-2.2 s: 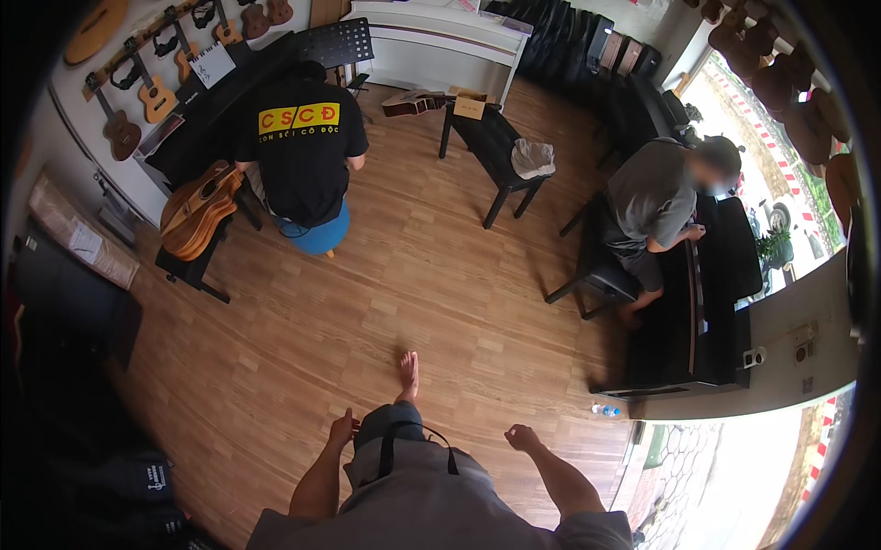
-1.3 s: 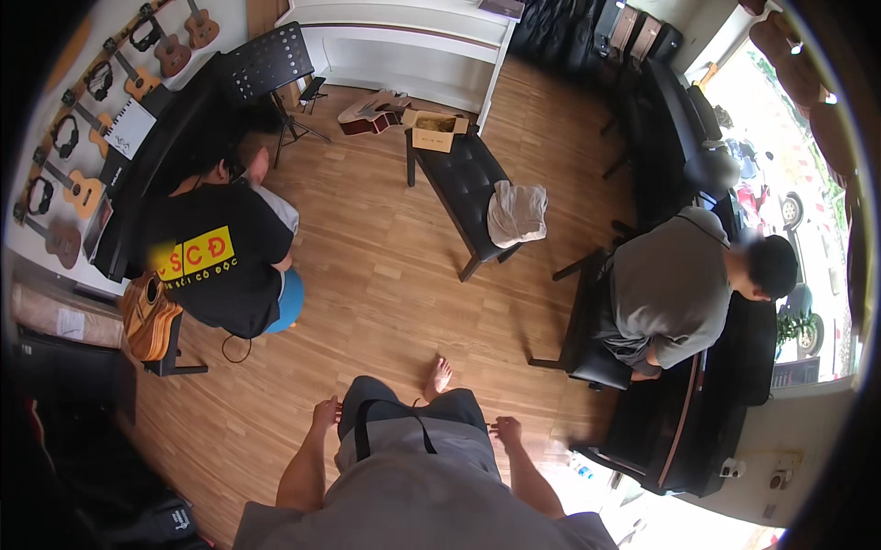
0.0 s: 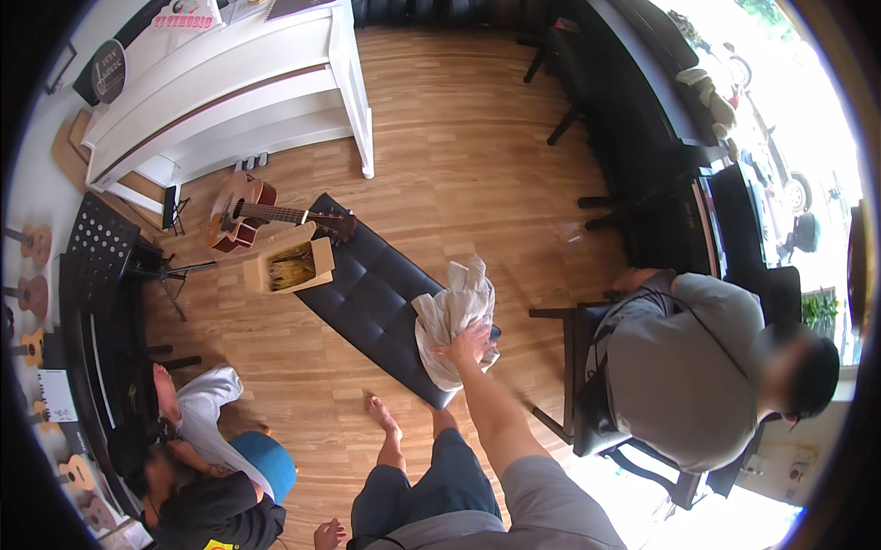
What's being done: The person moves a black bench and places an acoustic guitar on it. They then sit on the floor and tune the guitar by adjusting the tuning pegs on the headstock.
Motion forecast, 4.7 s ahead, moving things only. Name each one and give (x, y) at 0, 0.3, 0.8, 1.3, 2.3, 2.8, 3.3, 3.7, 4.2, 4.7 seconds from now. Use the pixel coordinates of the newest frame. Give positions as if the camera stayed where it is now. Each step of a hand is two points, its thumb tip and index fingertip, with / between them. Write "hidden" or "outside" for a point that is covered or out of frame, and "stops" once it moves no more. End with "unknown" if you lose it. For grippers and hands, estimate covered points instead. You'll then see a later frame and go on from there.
beige cloth bag: (456, 323) (479, 316) (490, 317) (493, 317) (426, 355) hidden hidden hidden hidden (254, 333)
small open cardboard box: (290, 267) (290, 267) (290, 267) (297, 278) (145, 308) (48, 180) (63, 130) (79, 120) (79, 117) (81, 110)
left hand: (334, 515)/(340, 520) (365, 465)/(369, 473) (315, 325)/(326, 337) (297, 296)/(303, 299) (144, 335)/(148, 329) (47, 200)/(52, 202) (68, 131)/(70, 140) (84, 114)/(86, 134) (82, 126)/(75, 136) (87, 120)/(74, 127)
right hand: (434, 350)/(486, 318) (475, 329)/(500, 318) (488, 326)/(497, 315) (489, 330)/(510, 318) (423, 380)/(453, 353) unknown

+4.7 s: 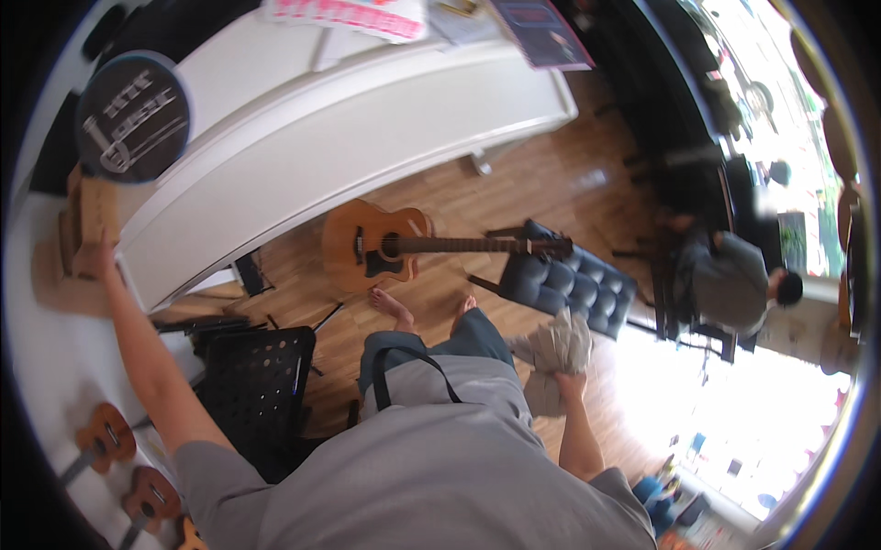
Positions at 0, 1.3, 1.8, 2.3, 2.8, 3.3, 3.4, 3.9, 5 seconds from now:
beige cloth bag: (553, 357) (628, 375) (661, 393) (683, 362) (694, 348) (682, 318) (680, 313) (673, 306) (652, 298)
small open cardboard box: (91, 216) (147, 264) (147, 264) (147, 264) (147, 264) hidden hidden hidden hidden
left hand: (105, 224)/(80, 246) (628, 324)/(623, 326) (677, 399)/(669, 362) (688, 372)/(709, 340) (703, 357)/(703, 349) (666, 358)/(661, 359) (659, 361)/(654, 363) (639, 351)/(632, 354) (564, 252)/(559, 250)
right hand: (556, 374)/(573, 373) (629, 414)/(616, 390) (653, 402)/(647, 375) (683, 363)/(676, 349) (691, 343)/(682, 333) (689, 310)/(681, 304) (688, 307)/(680, 301) (681, 296)/(671, 294) (665, 290)/(652, 291)

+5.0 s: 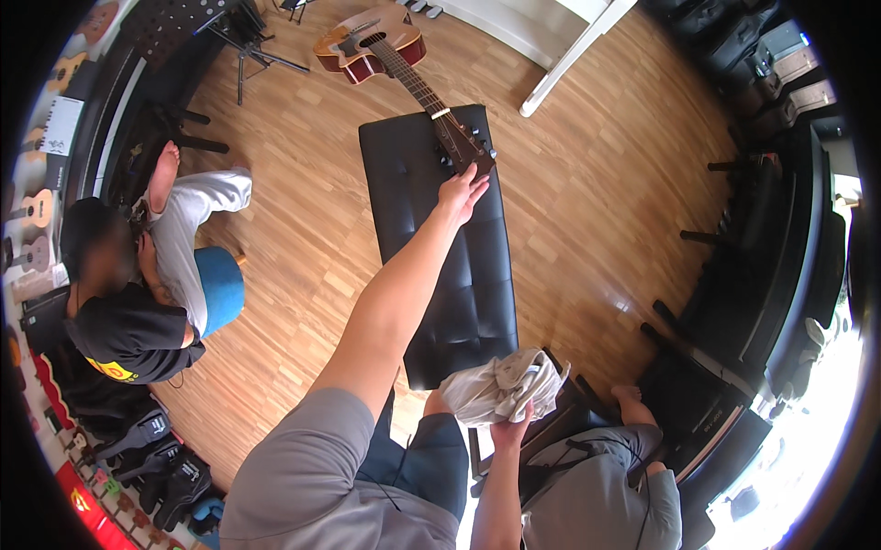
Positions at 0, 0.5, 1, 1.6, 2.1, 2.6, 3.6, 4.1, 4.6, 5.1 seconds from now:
beige cloth bag: (505, 388) (510, 368) (466, 390) (403, 393) (387, 394) (401, 399) (595, 331) (708, 258) (756, 196) (766, 218)
acoustic guitar with dark red sides: (374, 45) (368, 42) (363, 46) (369, 53) (363, 56) (362, 56) (360, 51) (363, 51) (359, 61) (380, 33)
left hand: (474, 164)/(476, 166) (427, 167)/(434, 169) (410, 170)/(419, 172) (395, 192)/(404, 194) (401, 191)/(411, 193) (414, 181)/(420, 182) (398, 190)/(398, 194) (396, 184)/(404, 190) (386, 184)/(394, 200) (501, 186)/(490, 195)
right hand: (530, 401)/(517, 384) (534, 370)/(519, 359) (496, 389)/(479, 375) (422, 396)/(408, 381) (421, 397)/(408, 381) (434, 397)/(419, 384) (594, 350)/(577, 338) (680, 282)/(659, 279) (753, 227)/(737, 226) (779, 239)/(772, 237)

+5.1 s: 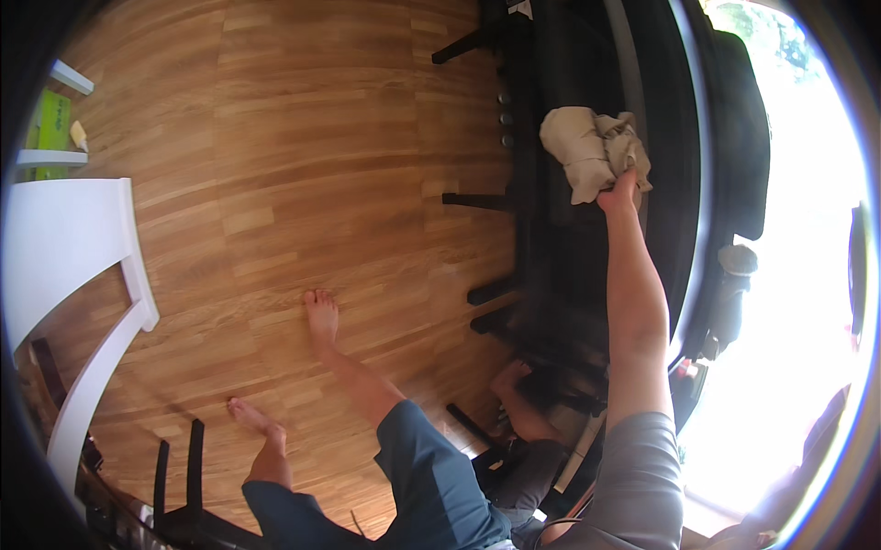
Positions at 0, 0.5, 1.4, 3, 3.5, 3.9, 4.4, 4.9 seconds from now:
beige cloth bag: (595, 153) (609, 147) (654, 161) hidden hidden hidden hidden hidden
acoustic guitar with dark red sides: (52, 385) (57, 377) (87, 460) hidden hidden hidden outside outside
black tufted bench: (207, 532) (207, 532) (207, 532) (207, 532) (207, 532) (207, 532) (207, 532) (253, 536)
left hand: (220, 438)/(225, 434) (233, 399)/(238, 396) (209, 546)/(218, 539) unknown
right hand: (633, 158)/(614, 149) (629, 166)/(640, 186) (464, 401)/(478, 365) unknown

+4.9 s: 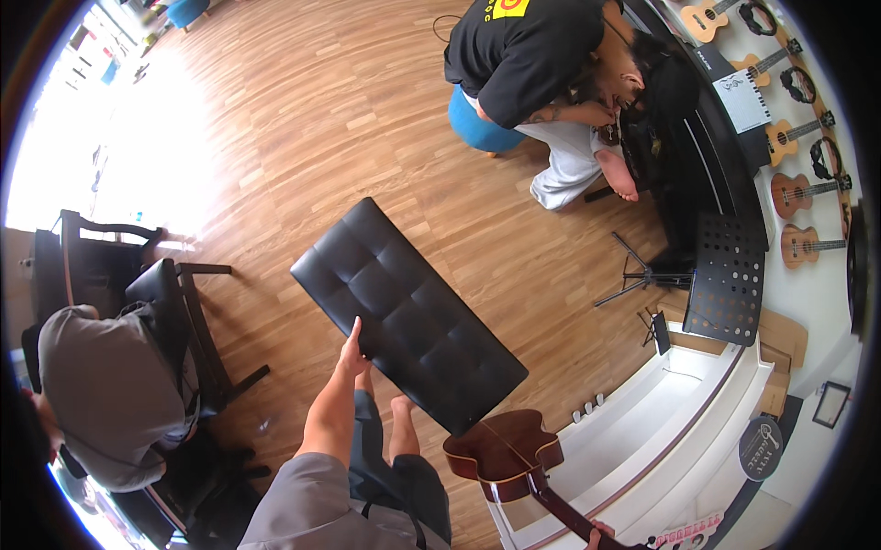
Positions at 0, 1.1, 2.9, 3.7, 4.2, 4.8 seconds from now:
acoustic guitar with dark red sides: (507, 456) (435, 472) (348, 405) (310, 306) (276, 239) (248, 171)
black tufted bench: (409, 316) (412, 316) hidden (395, 204) (384, 184) (360, 171)
left hand: (358, 321)/(370, 328) (347, 232)/(321, 237) unknown
right hand: (593, 532)/(595, 526) (500, 544)/(504, 541) (438, 440)/(443, 442) (288, 458)/(301, 467) (201, 357)/(214, 375) (141, 215)/(143, 230)

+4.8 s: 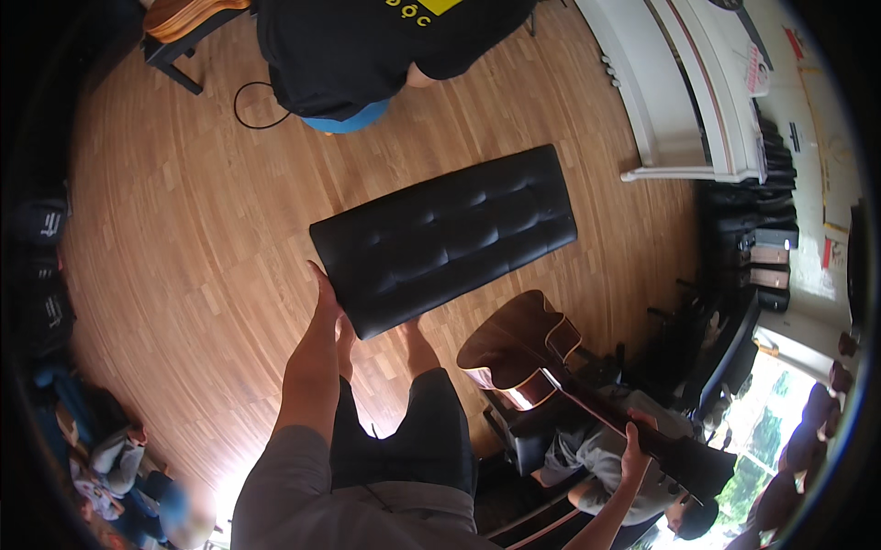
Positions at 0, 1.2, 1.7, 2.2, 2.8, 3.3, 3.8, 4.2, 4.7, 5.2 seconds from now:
acoustic guitar with dark red sides: (523, 352) (470, 396) (476, 386) (459, 379) (444, 375) (426, 383) (418, 393) (428, 391) (427, 396) (361, 460)
black tufted bench: (446, 236) (431, 239) (433, 242) (423, 242) (421, 247) (387, 266) (319, 300) (315, 304) (312, 302) (273, 345)
left hand: (307, 263)/(348, 260) (329, 314)/(330, 323) (337, 306)/(345, 314) (301, 300)/(327, 309) (319, 309)/(336, 299) (293, 320)/(312, 311) (218, 340)/(233, 330) (245, 355)/(261, 343) (285, 340)/(299, 334) (243, 369)/(256, 365)
right hand: (630, 423)/(636, 416) (511, 473)/(519, 468) (508, 460)/(517, 454) (518, 452)/(526, 447) (536, 462)/(539, 458) (515, 472)/(520, 466) (503, 487)/(507, 482) (516, 487)/(520, 481) (485, 477)/(488, 474) (431, 549)/(434, 548)

